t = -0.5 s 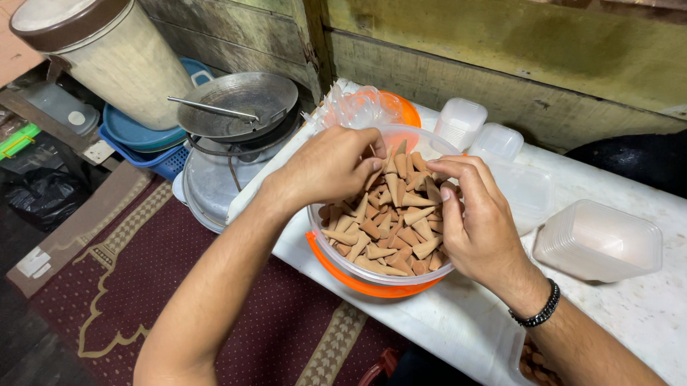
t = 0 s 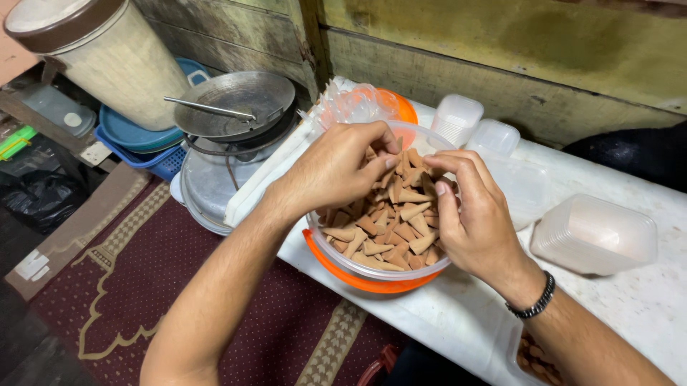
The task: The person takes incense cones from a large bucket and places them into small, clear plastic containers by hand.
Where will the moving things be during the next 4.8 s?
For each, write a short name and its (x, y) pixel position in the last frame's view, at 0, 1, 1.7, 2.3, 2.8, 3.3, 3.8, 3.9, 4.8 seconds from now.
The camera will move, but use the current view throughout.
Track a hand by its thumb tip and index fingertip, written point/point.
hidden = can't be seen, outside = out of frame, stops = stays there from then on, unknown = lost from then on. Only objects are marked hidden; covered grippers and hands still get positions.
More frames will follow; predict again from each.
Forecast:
brown incense cone: (416, 160) (641, 358) hidden hidden hidden hidden hidden hidden hidden
left hand: (389, 161)/(391, 155) (635, 364)/(649, 339) outside/(586, 305) outside/(580, 309) outside/(583, 309) (578, 370)/(596, 300) (416, 204)/(431, 184) (375, 182)/(391, 161) (396, 156)/(392, 150)
right hand: (445, 181)/(428, 159) (632, 368)/(632, 363) (585, 358)/(587, 356) (567, 355)/(571, 357) (599, 352)/(599, 344) (613, 335)/(615, 325) (492, 209)/(480, 199) (469, 188)/(454, 174) (452, 173)/(428, 151)

